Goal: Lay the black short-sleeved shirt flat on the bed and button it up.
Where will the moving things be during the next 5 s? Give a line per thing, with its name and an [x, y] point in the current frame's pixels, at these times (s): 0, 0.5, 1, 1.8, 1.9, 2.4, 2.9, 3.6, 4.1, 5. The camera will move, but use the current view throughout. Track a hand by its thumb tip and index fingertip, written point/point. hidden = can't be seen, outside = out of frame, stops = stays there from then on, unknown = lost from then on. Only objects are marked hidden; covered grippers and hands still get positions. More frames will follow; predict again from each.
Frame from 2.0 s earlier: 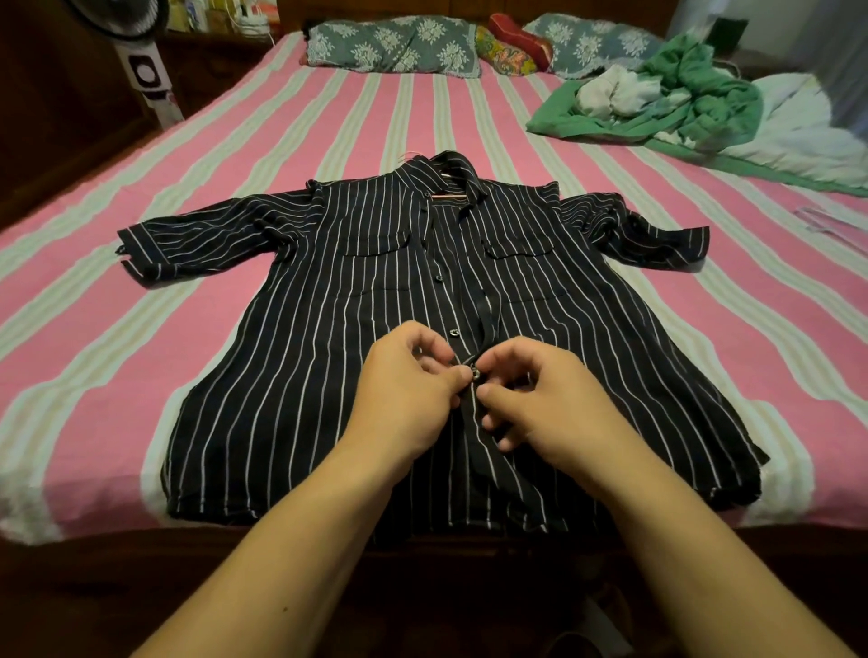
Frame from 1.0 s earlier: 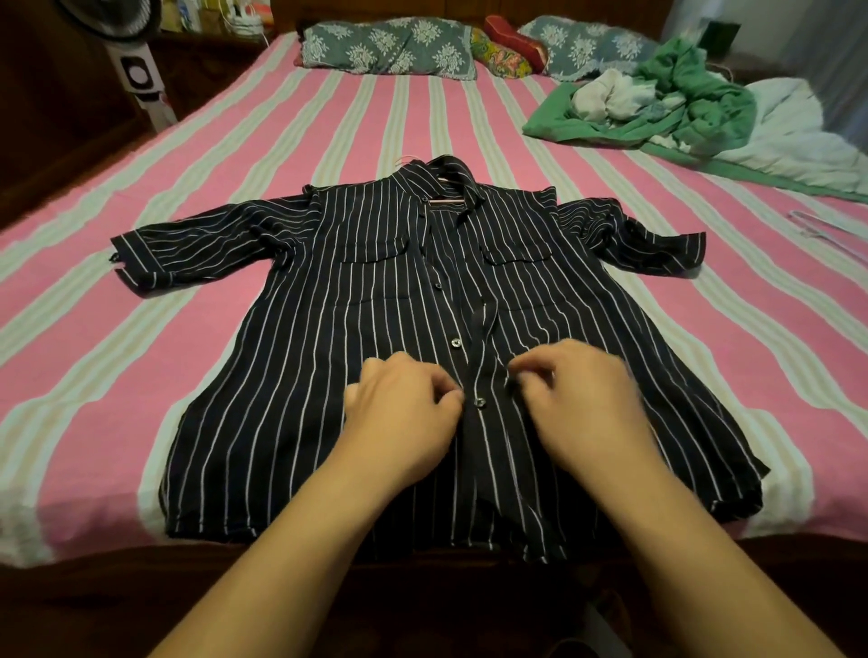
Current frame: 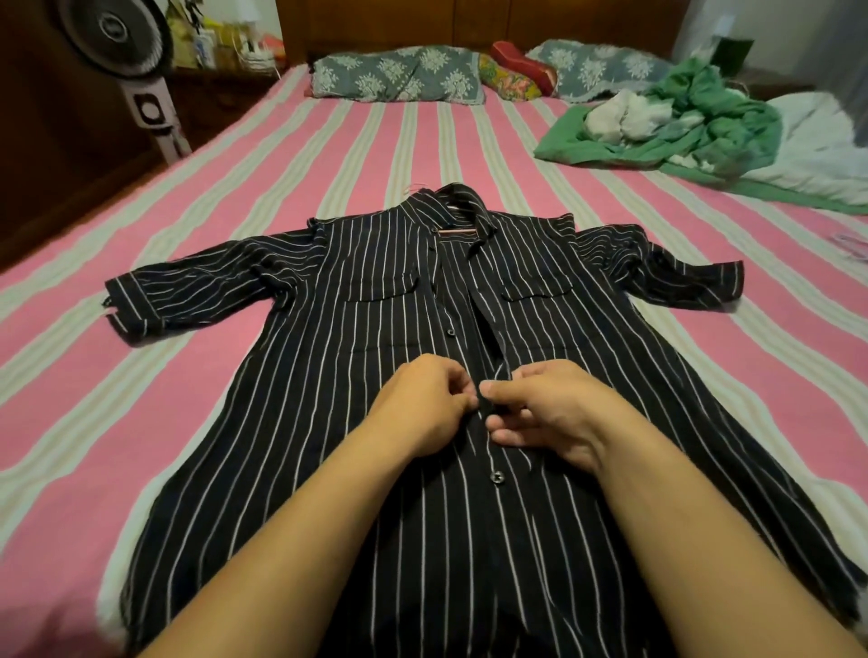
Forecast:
black pinstriped shirt: [472, 373] [471, 372] [470, 372] [469, 370] [470, 370] [468, 371] [467, 373] [466, 395] stops
left hand: [475, 397]/[473, 403] [460, 400]/[469, 397] [460, 404]/[468, 397] [467, 376]/[468, 397] [475, 376]/[472, 397] [454, 399]/[442, 382] [460, 394]/[444, 383] [437, 324]/[450, 322] [454, 341]/[454, 339] [447, 335]/[452, 331]
right hand: [474, 392]/[496, 389] [482, 392]/[486, 390] [474, 396]/[480, 393] [484, 405]/[472, 398] [487, 409]/[470, 400] [476, 400]/[472, 395] [476, 405]/[483, 413] [483, 352]/[496, 344] [470, 328]/[485, 306] [459, 337]/[464, 322]

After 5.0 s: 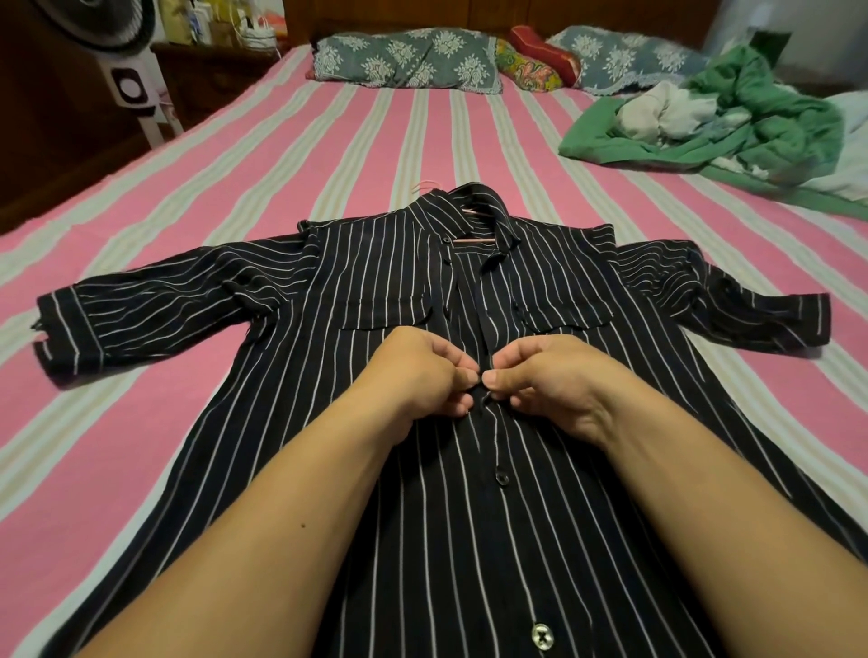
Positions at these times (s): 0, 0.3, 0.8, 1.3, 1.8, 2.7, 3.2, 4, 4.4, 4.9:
black pinstriped shirt: [488, 459] [487, 457] [486, 457] [485, 457] [485, 456] [475, 447] [473, 419] [475, 441] stops
left hand: [465, 381]/[473, 379] [468, 379]/[474, 381] [481, 383]/[471, 375] [462, 373]/[459, 363] [461, 374]/[460, 364] [415, 306]/[423, 308] [454, 248]/[470, 244] [442, 282]/[463, 271] [456, 264]/[461, 267] [439, 287]/[446, 285]
right hand: [481, 388]/[489, 368] [481, 388]/[487, 371] [516, 401]/[470, 380] [478, 390]/[475, 373] [477, 384]/[477, 384] [497, 325]/[501, 330] [503, 254]/[478, 250] [460, 320]/[476, 305] [458, 317]/[471, 306] [454, 319]/[475, 314]

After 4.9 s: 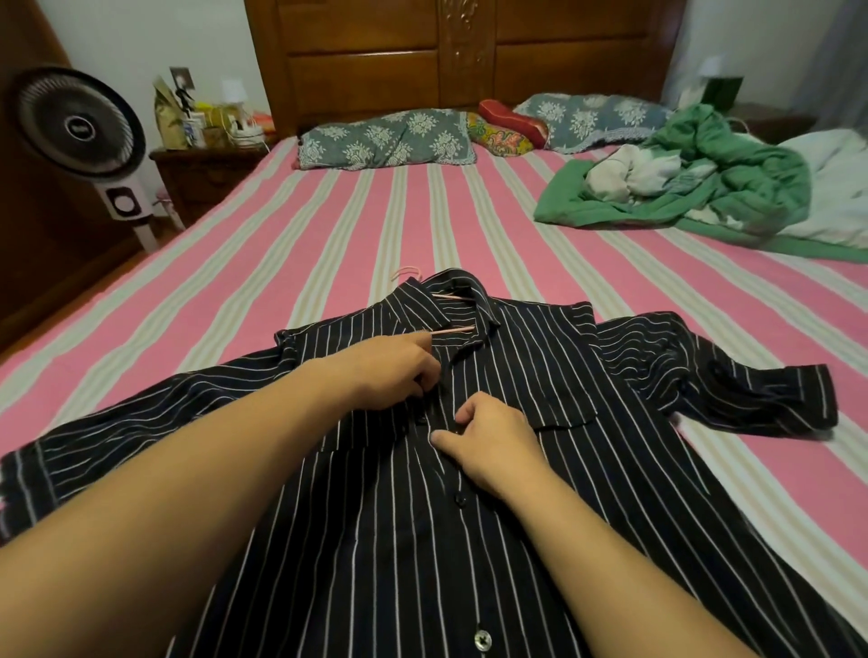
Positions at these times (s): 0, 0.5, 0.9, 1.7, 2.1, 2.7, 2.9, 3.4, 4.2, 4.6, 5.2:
left hand: [418, 392]/[425, 390] [429, 408]/[432, 400] [436, 420]/[444, 420] [435, 416]/[447, 415] [433, 418]/[441, 415] [432, 421]/[442, 418] [436, 420]/[445, 418] [434, 418]/[439, 414] [420, 420]/[419, 406] [423, 418]/[424, 406] [426, 409]/[421, 421]
right hand: [434, 430]/[456, 421] [470, 416]/[465, 419] [465, 434]/[456, 436] [468, 422]/[470, 411] [470, 421]/[471, 406] [451, 420]/[455, 419] [445, 420]/[451, 414] [448, 428]/[443, 421] [441, 426]/[436, 417] [442, 424]/[436, 416] [453, 420]/[441, 409]

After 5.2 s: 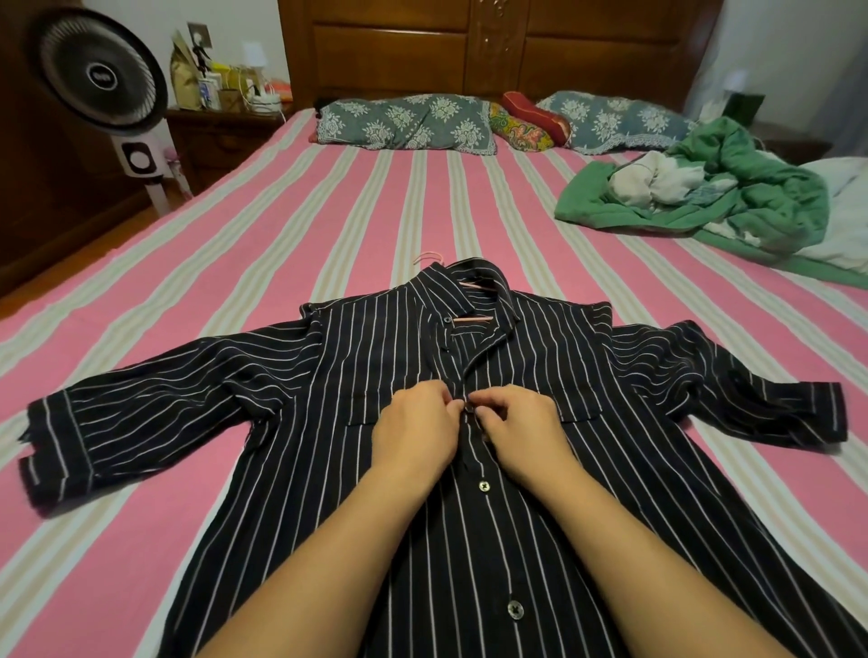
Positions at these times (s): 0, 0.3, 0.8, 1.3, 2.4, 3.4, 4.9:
black pinstriped shirt: [495, 552] [496, 550] [483, 545] [474, 502] [479, 482] [478, 487] [469, 478]
left hand: [454, 393]/[447, 403] [452, 395]/[443, 399] [459, 412]/[458, 418] [442, 343]/[443, 351] [444, 345]/[449, 343] [443, 343]/[440, 333] [460, 343]/[440, 332]
right hand: [479, 405]/[467, 394] [548, 312]/[535, 314] [472, 356]/[473, 359] [469, 350]/[477, 346] [452, 343]/[454, 340] [460, 352]/[455, 347] [486, 300]/[491, 328]

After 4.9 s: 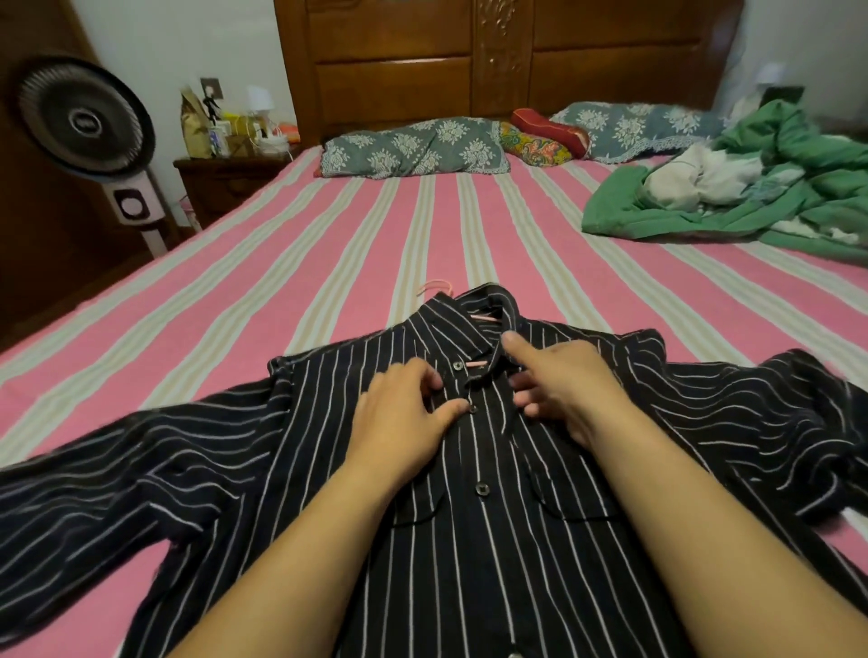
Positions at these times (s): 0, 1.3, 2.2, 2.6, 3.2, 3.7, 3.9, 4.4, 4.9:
black pinstriped shirt: [495, 604] [482, 564] [486, 584] stops
left hand: [471, 397]/[444, 383] [470, 328]/[453, 338] [456, 381]/[457, 382] [452, 367]/[453, 385] [454, 367]/[441, 384] [450, 366]/[455, 383] [447, 372]/[455, 392] [445, 372]/[443, 397] [450, 369]/[446, 395]
right hand: [503, 338]/[513, 374] [456, 368]/[455, 351] [458, 376]/[478, 355] [455, 382]/[471, 367] [472, 391]/[480, 377] [461, 393]/[475, 384] [459, 385]/[485, 385] [454, 381]/[453, 378] [460, 393]/[460, 388]

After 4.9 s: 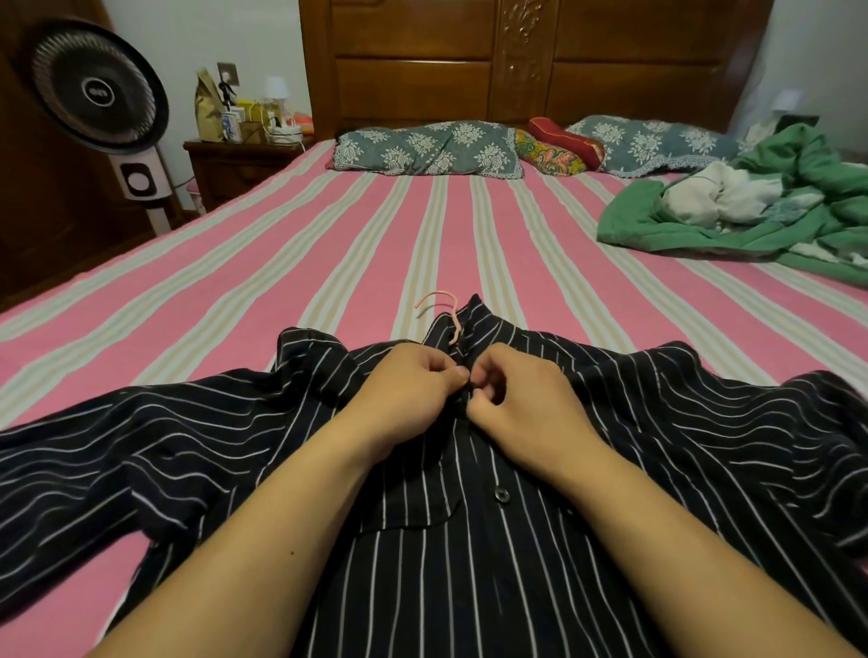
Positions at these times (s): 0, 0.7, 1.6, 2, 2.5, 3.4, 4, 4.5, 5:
black pinstriped shirt: [492, 600] [495, 580] hidden hidden hidden hidden hidden hidden hidden
pink clothes hanger: [457, 327] [457, 319] outside outside outside outside outside hidden hidden
left hand: [465, 368]/[459, 394] [446, 301]/[428, 326] unknown
right hand: [475, 393]/[476, 387] [526, 362]/[512, 342] outside outside outside outside unknown

